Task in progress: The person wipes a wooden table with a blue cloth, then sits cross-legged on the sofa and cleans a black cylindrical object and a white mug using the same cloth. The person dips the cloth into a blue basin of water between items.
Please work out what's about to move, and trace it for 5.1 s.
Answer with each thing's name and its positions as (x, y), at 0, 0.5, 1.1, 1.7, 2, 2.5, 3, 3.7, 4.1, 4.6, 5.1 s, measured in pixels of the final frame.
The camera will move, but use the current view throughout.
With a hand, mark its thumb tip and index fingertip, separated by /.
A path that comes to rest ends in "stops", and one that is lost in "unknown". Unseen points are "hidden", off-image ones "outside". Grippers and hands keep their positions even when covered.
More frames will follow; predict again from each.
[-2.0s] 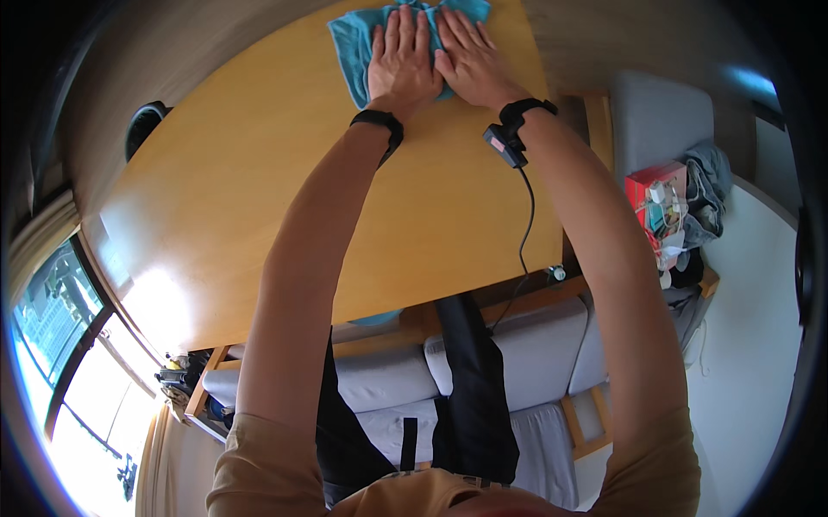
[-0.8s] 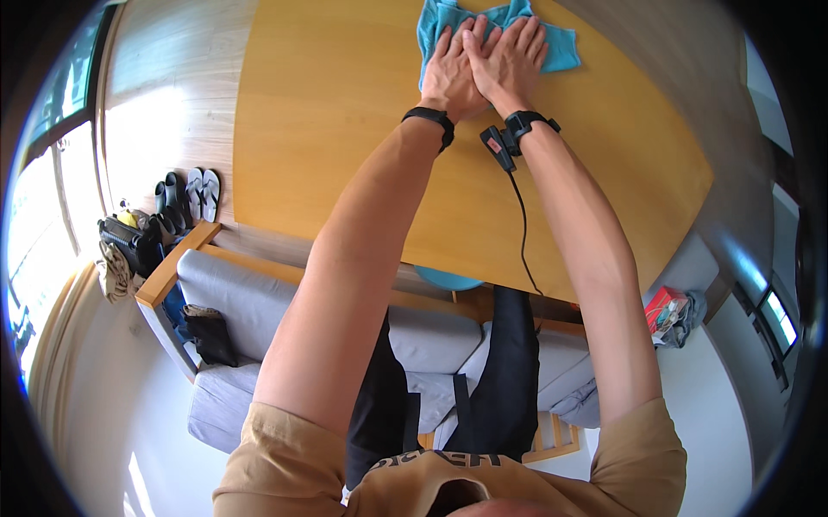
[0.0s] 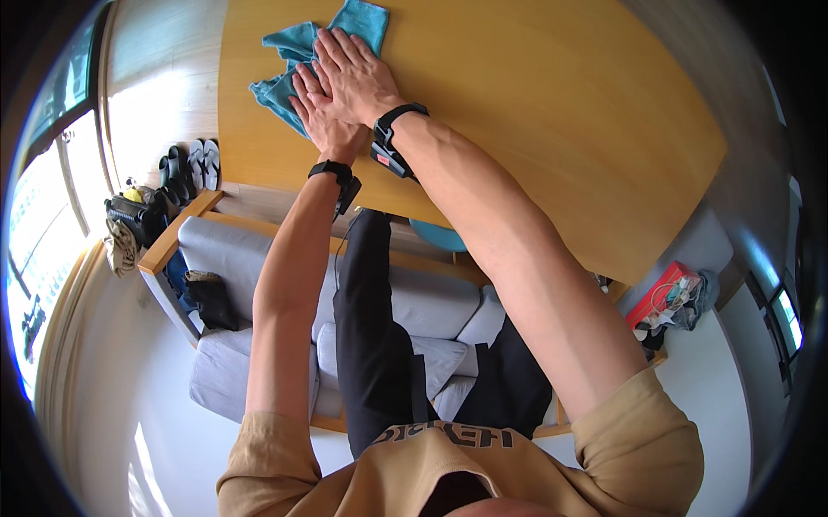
blue cloth: (320, 62) (607, 83) (647, 208) (481, 101) (309, 80) (330, 144) (579, 178) (632, 242) (641, 226) (529, 190) (356, 133)
left hand: (369, 88)/(320, 58) (607, 128)/(617, 85) (631, 238)/(650, 220) (479, 149)/(485, 106) (339, 118)/(306, 82) (385, 174)/(332, 158) (578, 219)/(576, 183) (615, 274)/(637, 261) (616, 248)/(639, 233) (502, 231)/(524, 203) (375, 187)/(355, 150)
right hand: (314, 92)/(320, 40) (601, 92)/(629, 75) (632, 216)/(658, 215) (448, 121)/(505, 93) (296, 113)/(312, 60) (335, 181)/(327, 140) (571, 205)/(596, 175) (621, 257)/(627, 256) (623, 222)/(648, 229) (488, 206)/(536, 191) (332, 187)/(353, 130)

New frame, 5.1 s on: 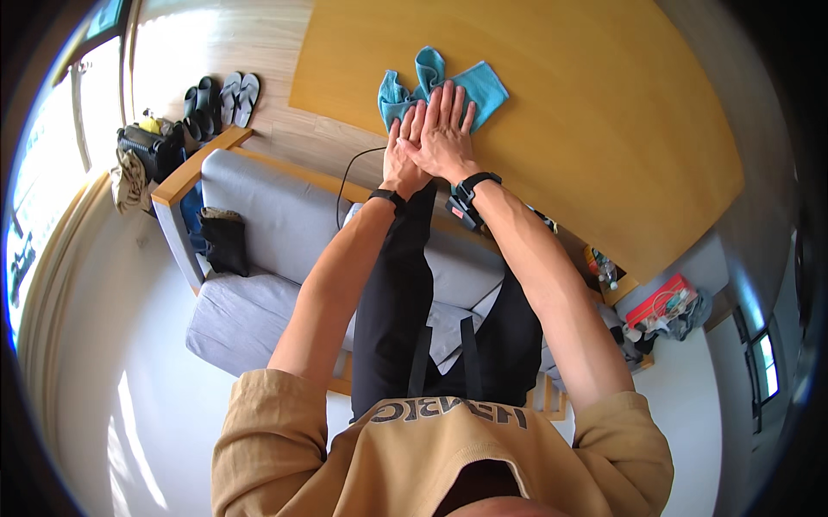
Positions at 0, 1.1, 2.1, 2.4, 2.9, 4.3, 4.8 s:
blue cloth: (437, 93) (404, 10) (590, 139) (609, 205) (513, 184) (503, 186) (503, 186)
left hand: (443, 149)/(433, 108) (471, 72)/(444, 24) (467, 188)/(474, 175) (480, 185)/(484, 167) (511, 207)/(513, 196) (521, 178)/(525, 161) (534, 195)/(539, 177)
right hand: (402, 139)/(437, 90) (407, 23)/outside (575, 172)/(601, 157) (601, 229)/(608, 222) (516, 214)/(519, 202) (648, 343)/(648, 342) (600, 275)/(605, 270)

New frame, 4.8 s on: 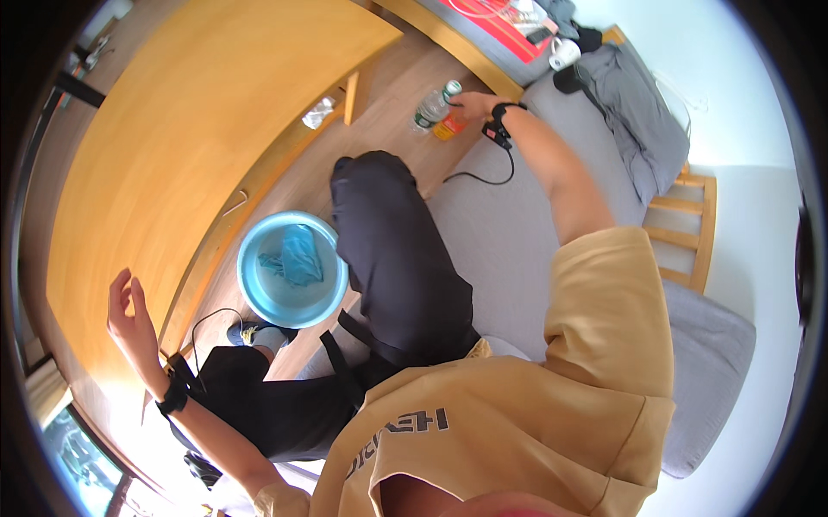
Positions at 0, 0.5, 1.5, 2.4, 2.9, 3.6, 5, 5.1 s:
clear water bottle with green label: (435, 107) (446, 65) (59, 325) (58, 339) (40, 290) (41, 218) (35, 221) (35, 221)
left hand: (132, 280)/(126, 271) (128, 268)/(121, 258) (87, 318)/(84, 284) (100, 294)/(63, 335) (112, 303)/(80, 324) (150, 263)/(118, 248) (130, 259)/(114, 245) (131, 253)/(115, 238)
right hand: (453, 113)/(452, 106) outside unknown

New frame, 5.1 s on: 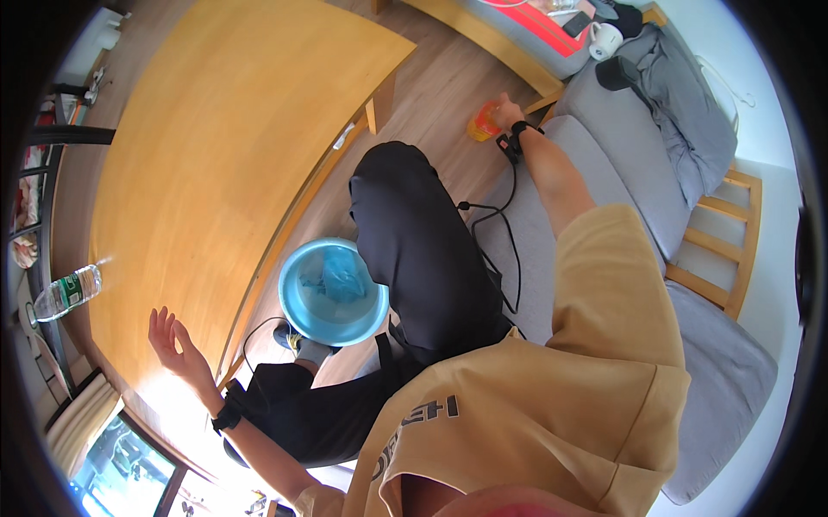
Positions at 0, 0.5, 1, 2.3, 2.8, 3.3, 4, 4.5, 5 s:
orange drink bottle: (488, 120) outside (61, 191) (76, 263) stops
red box with cables and small items on top: (550, 18) (550, 18) (550, 18) (550, 18) (550, 18) outside outside outside outside
left hand: (172, 322)/(152, 310) (176, 315)/(160, 303) (170, 327)/(160, 325) (191, 311)/(180, 304) (199, 264)/(194, 252) (210, 262)/(204, 252) (226, 232)/(220, 220) (209, 260)/(203, 247) (204, 317)/(193, 307)
right hand: (487, 107)/(496, 99) outside unknown

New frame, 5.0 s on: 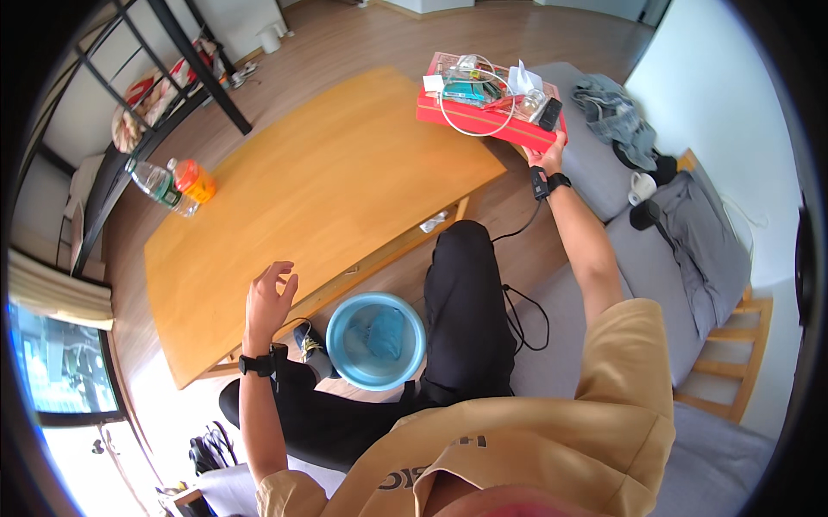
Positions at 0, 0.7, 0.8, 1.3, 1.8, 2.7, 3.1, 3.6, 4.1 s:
red box with cables and small items on top: (489, 101) (382, 101) (379, 100) (378, 102) (369, 103) stops
small clear jar: (533, 103) (418, 87) (413, 84) (409, 85) (400, 84) (401, 82) (351, 90) (287, 106) (276, 137)
left hand: (294, 278)/(290, 267) (283, 289)/(282, 278) (283, 289)/(281, 278) (287, 294)/(285, 283) (295, 287)/(292, 274) stops
right hand: (560, 127)/(544, 125) (450, 88)/(438, 98) (444, 85)/(433, 98) (442, 85)/(447, 91) (436, 80)/(442, 90) (404, 65)/(415, 59) (392, 76)/(400, 56) (294, 109)/(290, 94) (275, 138)/(268, 123)

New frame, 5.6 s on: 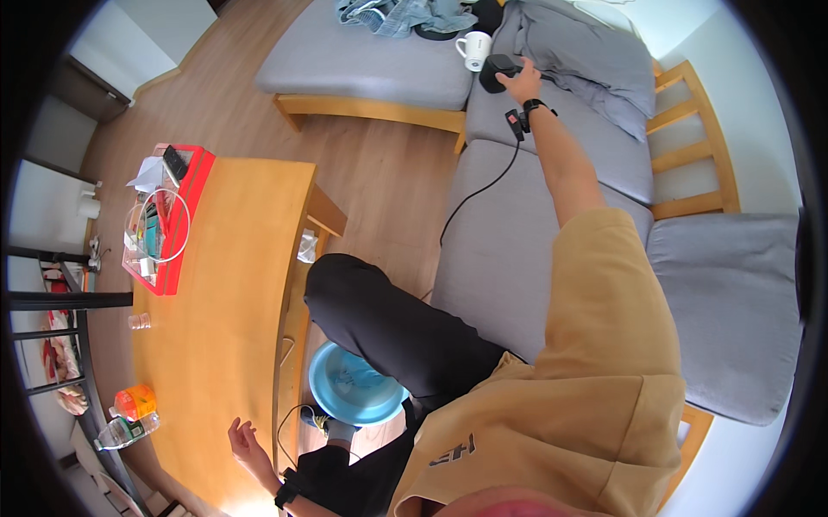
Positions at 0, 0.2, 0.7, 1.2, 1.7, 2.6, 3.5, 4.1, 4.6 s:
blue cloth: (360, 372) (360, 372) (360, 372) (360, 372) (360, 372) (359, 377) (344, 389) stops
black cylindrical object: (498, 72) (499, 73) (394, 71) (213, 371) (222, 395) (222, 395) (222, 395) hidden hidden
left hand: (244, 427)/(238, 418) (246, 434)/(239, 426) (233, 421)/(226, 411) (239, 436)/(231, 426) (229, 455)/(222, 453) (267, 444)/(262, 444) (338, 399)/(331, 397) (333, 396)/(326, 399) (351, 402)/(342, 402)
right hand: (494, 75)/(524, 57) (485, 72)/(521, 62) (401, 64)/(397, 58) (220, 363)/(197, 342) (227, 373)/(216, 348) (364, 374)/(360, 372) (344, 393)/(338, 393) (342, 387)/(336, 378) (339, 380)/(335, 372)

